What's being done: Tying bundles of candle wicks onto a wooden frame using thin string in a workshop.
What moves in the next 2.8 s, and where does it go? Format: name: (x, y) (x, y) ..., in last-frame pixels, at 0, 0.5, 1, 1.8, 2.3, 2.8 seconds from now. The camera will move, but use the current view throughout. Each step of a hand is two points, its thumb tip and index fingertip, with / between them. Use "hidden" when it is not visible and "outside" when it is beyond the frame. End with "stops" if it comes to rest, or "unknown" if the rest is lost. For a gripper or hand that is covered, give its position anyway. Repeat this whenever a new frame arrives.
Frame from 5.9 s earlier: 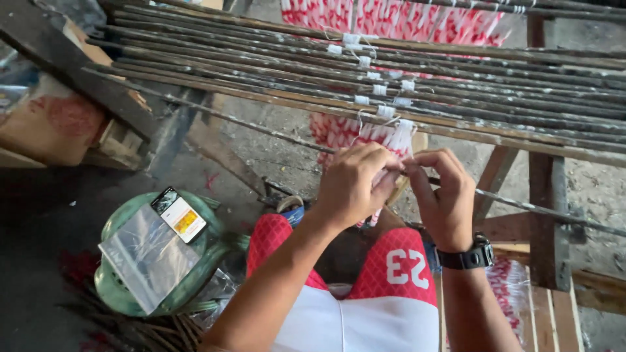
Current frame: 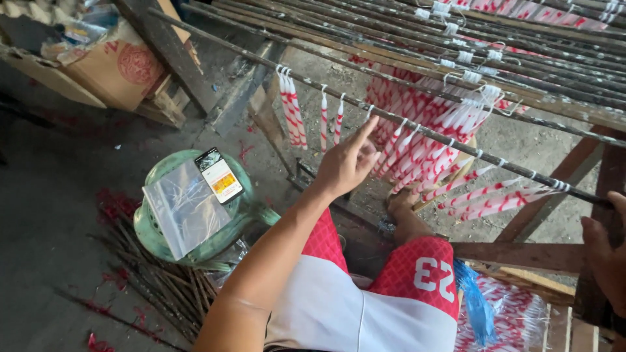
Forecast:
bunch of red-and-white striped candles: (416, 161) (421, 161) (426, 163) (430, 161) (429, 158) (393, 148)
left hand: (377, 153)/(373, 119) (366, 144)/(362, 121) (363, 148)/(359, 120) (415, 163)/(408, 126) (466, 194)/(464, 150) (311, 118)/(300, 100)

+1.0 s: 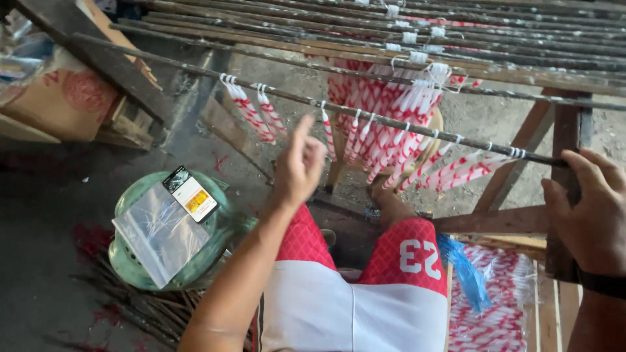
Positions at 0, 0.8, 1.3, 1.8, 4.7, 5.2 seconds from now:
bunch of red-and-white striped candles: (383, 152) (385, 149) (384, 145) (345, 140) hidden hidden
left hand: (319, 145)/(310, 118) (373, 153)/(360, 116) (429, 175)/(420, 131) (260, 123)/(244, 107) (143, 245)/(138, 241) (113, 229)/(107, 226)

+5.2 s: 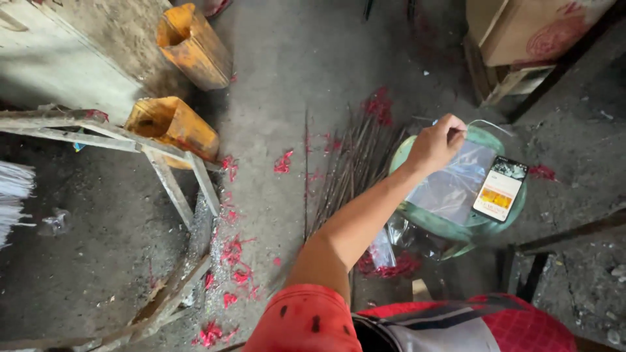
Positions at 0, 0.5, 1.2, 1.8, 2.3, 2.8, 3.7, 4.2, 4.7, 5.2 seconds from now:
short piece of thin white string: (484, 123) (596, 285) outside outside outside outside outside outside outside outside
left hand: (467, 140)/(466, 132) (584, 284)/(586, 264) outside outside outside outside outside outside outside outside

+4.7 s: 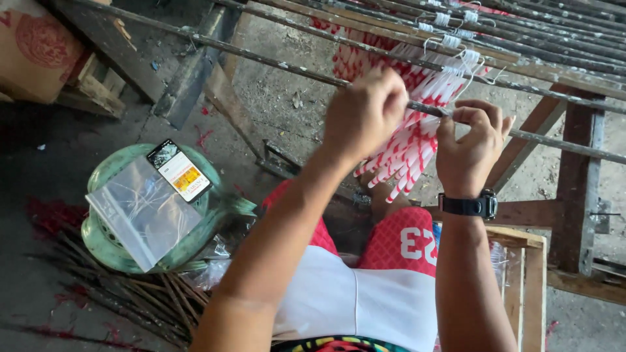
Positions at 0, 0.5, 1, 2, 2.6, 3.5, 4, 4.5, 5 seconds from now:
bunch of red-and-white striped candles: (411, 152) (414, 156) (415, 155) (421, 159) stops
short piece of thin white string: (405, 86) (421, 121) (422, 120) (432, 124) (429, 119) (433, 123) hidden hidden hidden
left hand: (396, 85)/(394, 100) (408, 120)/(400, 125) (408, 120)/(401, 125) (421, 112)/(415, 119) (420, 108)/(416, 120) (428, 120)/(420, 127) (435, 123)/(425, 128) (428, 115)/(422, 120) (434, 109)/(428, 111)

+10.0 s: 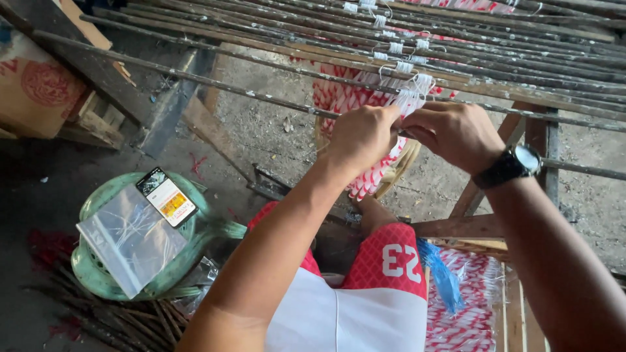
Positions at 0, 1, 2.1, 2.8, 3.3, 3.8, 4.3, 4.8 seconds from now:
bunch of red-and-white striped candles: (377, 171) (383, 166) (382, 165) (373, 170) (351, 193) (371, 173) (380, 170) (389, 166)
short piece of thin white string: (401, 131) (399, 128) (400, 131) hidden hidden hidden (408, 131) (420, 118)
left hand: (393, 133)/(390, 137) (398, 136)/(390, 132) (394, 127)/(396, 124) (381, 122)/(385, 124) (246, 132)/(250, 143) (388, 115)/(384, 121) (398, 116)/(396, 124) (411, 118)/(409, 121)
right hand: (408, 129)/(408, 128) (403, 124)/(407, 123) (405, 128)/(412, 128) (416, 126)/(424, 129) unknown

